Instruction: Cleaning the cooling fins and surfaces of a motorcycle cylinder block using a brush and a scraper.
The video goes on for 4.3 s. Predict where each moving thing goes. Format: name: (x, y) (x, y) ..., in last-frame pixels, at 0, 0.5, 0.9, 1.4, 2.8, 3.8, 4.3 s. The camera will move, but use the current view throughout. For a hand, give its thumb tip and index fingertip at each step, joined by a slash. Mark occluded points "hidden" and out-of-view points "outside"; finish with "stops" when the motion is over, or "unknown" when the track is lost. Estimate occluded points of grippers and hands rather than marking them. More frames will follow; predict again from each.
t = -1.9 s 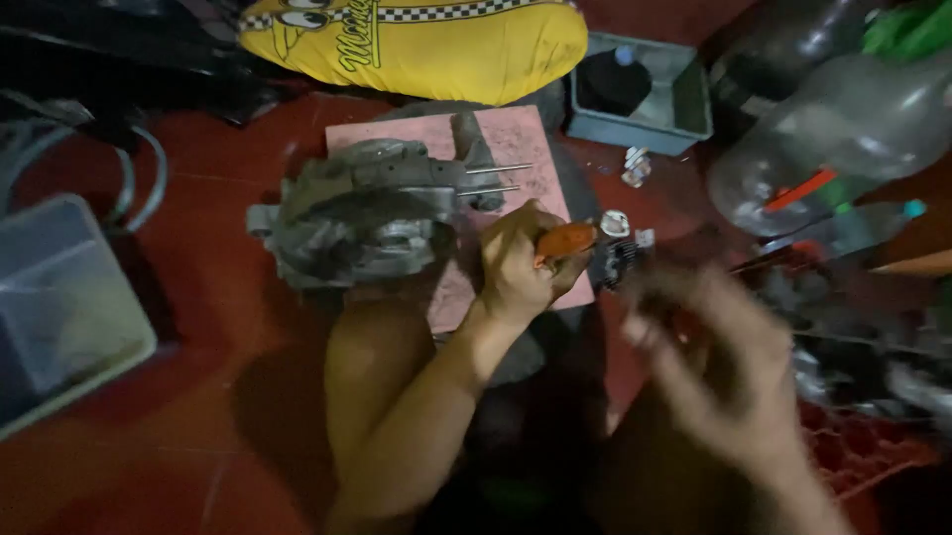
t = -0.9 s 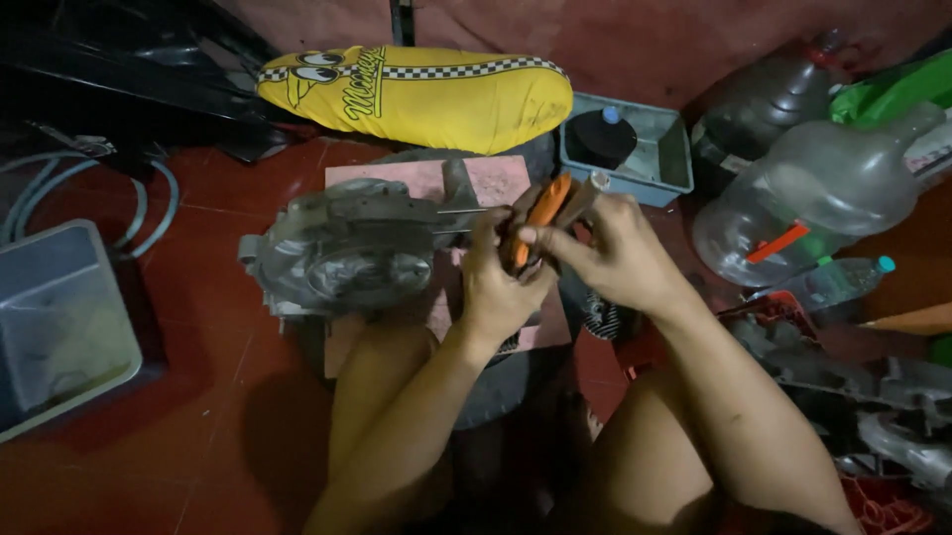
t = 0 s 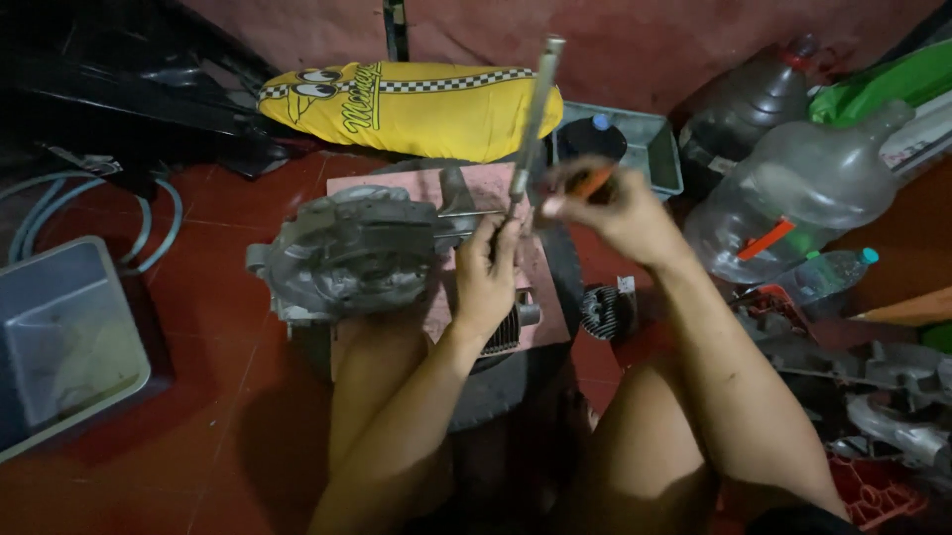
orange-handled paintbrush: (588, 186) (618, 162) (568, 203) (531, 226) (514, 265) (532, 242) (543, 229)
long metal-handled scraper: (525, 156) (478, 165) (493, 181) (492, 218) (502, 169) (500, 194) (499, 174)
small red-handled screwdriver: hidden (548, 213) (548, 241) (524, 254) (519, 290) hidden hidden
left hand: (514, 221)/(523, 243) (490, 212)/(500, 223) (494, 227)/(504, 227) (508, 255)/(504, 255) (537, 146)/(521, 188) (531, 178)/(519, 205) (522, 161)/(528, 196)
right hand: (547, 210)/(555, 186) (580, 157)/(586, 159) (561, 219)/(565, 202) (534, 251)/(544, 234) (533, 280)/(530, 268) (535, 286)/(526, 277) (552, 243)/(563, 247)

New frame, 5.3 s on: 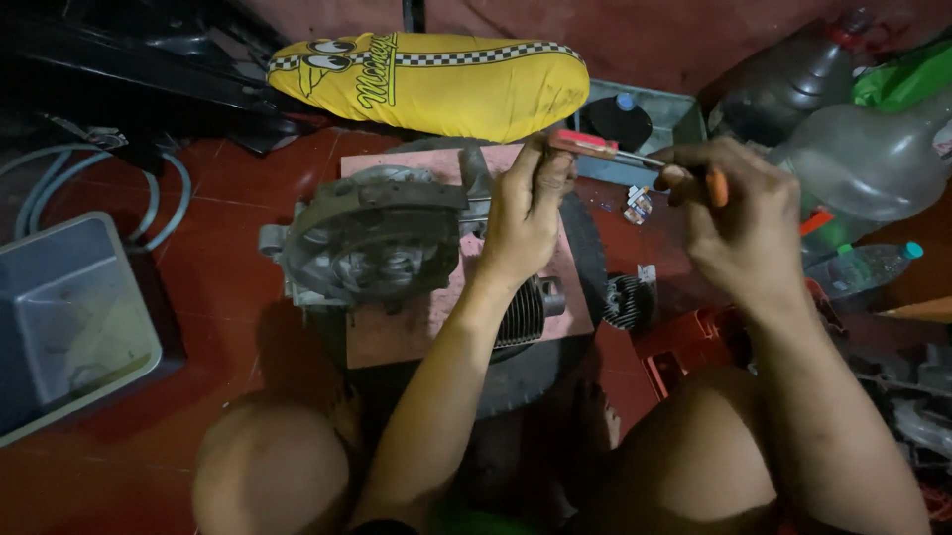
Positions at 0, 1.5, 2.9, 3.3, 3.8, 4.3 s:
orange-handled paintbrush: (714, 189) (762, 169) (811, 185) (807, 198) (727, 160) (589, 214)
long metal-handled scraper: (552, 160) (550, 157) (551, 156) (552, 157) (551, 163) (533, 159)
small red-handled screwdriver: (607, 150) (642, 107) hidden hidden (610, 138) (564, 244)
left hand: (564, 161)/(580, 149) (564, 163)/(576, 167) (564, 163)/(575, 164) (567, 166)/(576, 163) (565, 166)/(576, 174) (545, 146)/(568, 168)
right hand: (679, 182)/(666, 164) (711, 141)/(712, 115) (779, 132)/(806, 117) (773, 147)/(785, 135) (677, 156)/(674, 151) (582, 229)/(588, 212)

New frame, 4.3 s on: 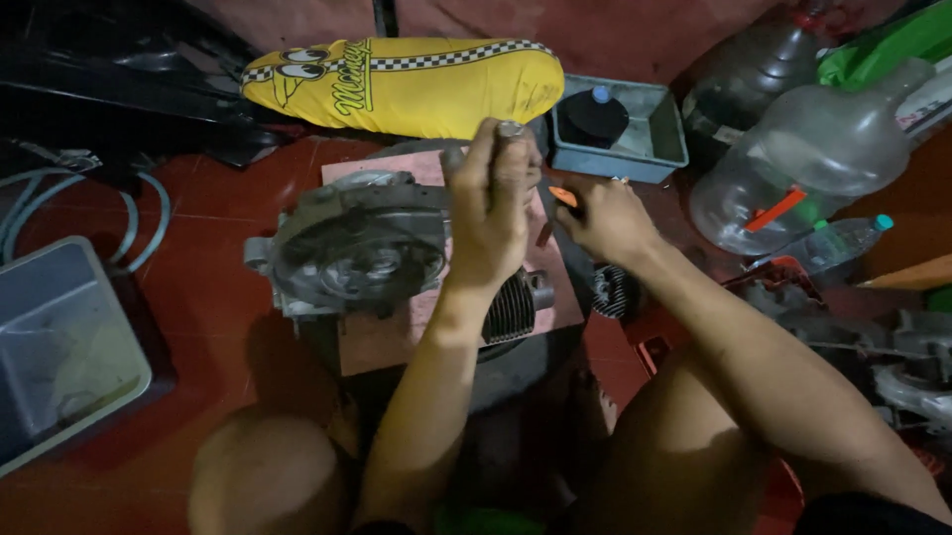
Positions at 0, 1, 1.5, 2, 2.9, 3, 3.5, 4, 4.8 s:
orange-handled paintbrush: (568, 201) (544, 244) (554, 235) (565, 224) (554, 298) (553, 301) (567, 352) (599, 321) (597, 293)
long metal-handled scraper: (506, 146) (527, 133) (523, 135) (538, 142) (518, 129) (536, 139) (548, 182) (597, 180) (559, 174)
left hand: (517, 131)/(541, 153) (539, 127)/(550, 155) (533, 147)/(549, 154) (545, 153)/(561, 159) (533, 151)/(555, 154) (548, 153)/(563, 158) (561, 195)/(579, 181) (615, 184)/(606, 184) (571, 197)/(565, 217)
right hand: (562, 215)/(567, 199) (534, 256)/(541, 262) (524, 269)/(518, 272) (549, 234)/(551, 231) (547, 308)/(531, 293) (544, 310)/(527, 292) (556, 356)/(556, 335) (590, 332)/(594, 321) (587, 302)/(587, 292)

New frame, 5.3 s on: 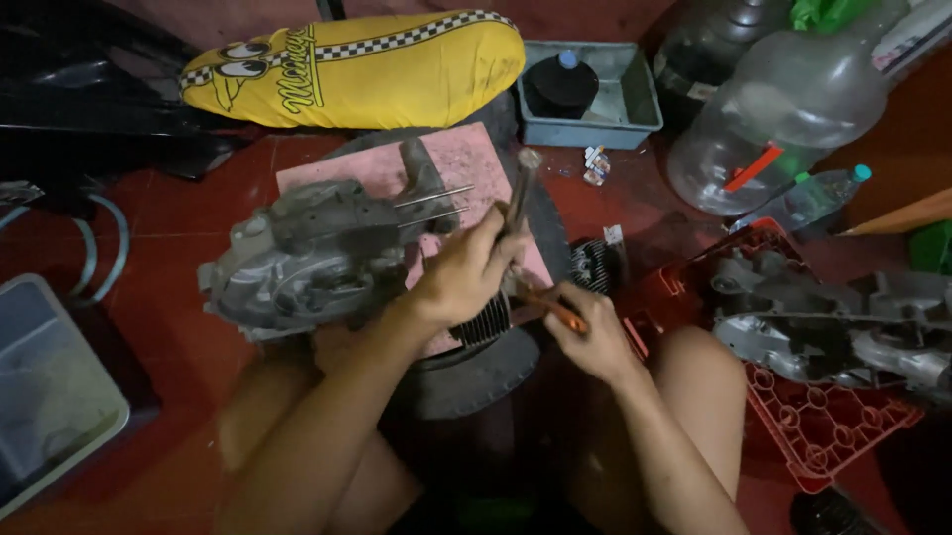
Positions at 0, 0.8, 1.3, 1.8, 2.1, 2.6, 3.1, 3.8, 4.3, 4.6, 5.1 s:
orange-handled paintbrush: (553, 308) (574, 308) (566, 302) (566, 309) (536, 307) (522, 326) (519, 347) (507, 349) (551, 305) (541, 285) (540, 337)
long metal-handled scraper: (519, 205) (515, 207) (529, 202) (496, 132) (494, 158) (493, 194) (497, 237) (484, 215) (468, 209) (477, 199) (502, 249)
left hand: (528, 237)/(518, 239) (519, 245)/(511, 238) (535, 247)/(527, 237) (504, 195)/(508, 180) (504, 211)/(501, 193) (499, 235)/(482, 218) (497, 263)/(480, 242) (488, 242)/(475, 227) (479, 242)/(473, 216) (483, 249)/(484, 223) (500, 283)/(488, 267)
right hand: (553, 318)/(549, 309) (569, 313)/(568, 307) (558, 313)/(556, 302) (567, 298)/(566, 316) (528, 317)/(529, 307) (516, 333)/(514, 329) (513, 345)/(510, 342) (499, 358)/(503, 339) (541, 313)/(544, 292) (528, 289)/(529, 276) (523, 337)/(519, 318)

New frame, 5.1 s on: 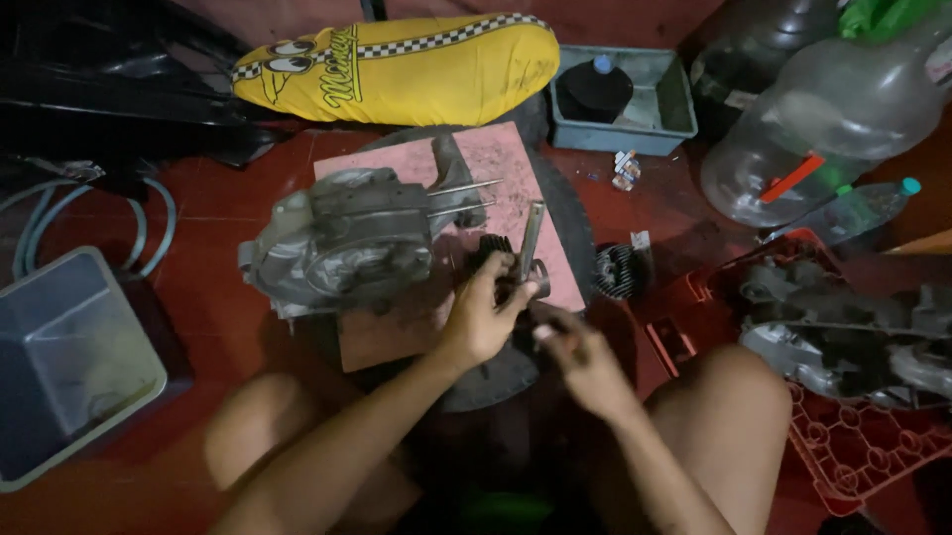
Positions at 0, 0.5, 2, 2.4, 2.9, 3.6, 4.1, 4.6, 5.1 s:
orange-handled paintbrush: (562, 339) (603, 293) (585, 276) (576, 277) (568, 275) (586, 282) (576, 276) (625, 281) (537, 317)
long metal-handled scraper: (528, 250) (585, 247) (555, 241) (558, 245) (543, 244) (562, 249) (554, 243) (612, 254) (485, 293)
black finned cylinder block: (501, 272) (497, 290) (507, 292) (503, 287) (500, 268) (506, 289) (503, 279) (503, 276) (498, 270)
left hand: (525, 282)/(513, 267) (493, 268)/(473, 269) (495, 248)/(465, 245) (493, 261)/(479, 260) (500, 253)/(473, 244) (511, 265)/(481, 263) (503, 259)/(472, 251) (505, 246)/(475, 235) (489, 281)/(471, 246)
right hand: (545, 338)/(541, 319) (577, 295)/(573, 292) (546, 266)/(552, 274) (540, 268)/(546, 273) (541, 269)/(546, 280) (554, 280)/(559, 287) (553, 270)/(556, 276) (612, 257)/(590, 257) (534, 329)/(524, 325)

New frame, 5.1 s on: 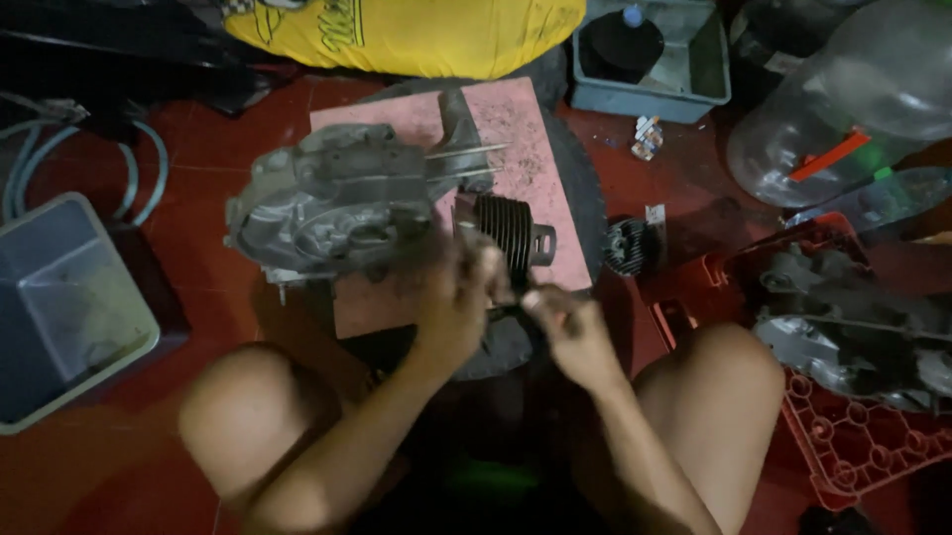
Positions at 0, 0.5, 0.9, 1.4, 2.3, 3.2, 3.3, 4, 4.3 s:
orange-handled paintbrush: (539, 295) (460, 321) (435, 295) (465, 347) stops
long metal-handled scraper: (485, 267) (405, 291) (509, 385) (574, 408) (722, 340) (672, 362) (660, 382) (719, 346) (695, 336)
left hand: (490, 255)/(472, 216) (437, 257)/(447, 299) (541, 430)/(528, 366) (581, 521)/(617, 471) (528, 210)/(527, 204) (499, 197)/(524, 210) (496, 195)/(525, 209) (519, 213)/(518, 214) (517, 214)/(518, 213)
right hand: (535, 307)/(525, 302) (500, 337)/(485, 325) (518, 354)/(503, 331) (547, 411)/(528, 368) (640, 298)/(650, 309) (615, 312)/(631, 309) (607, 322)/(613, 319) (636, 313)/(645, 326) (611, 303)/(625, 322)

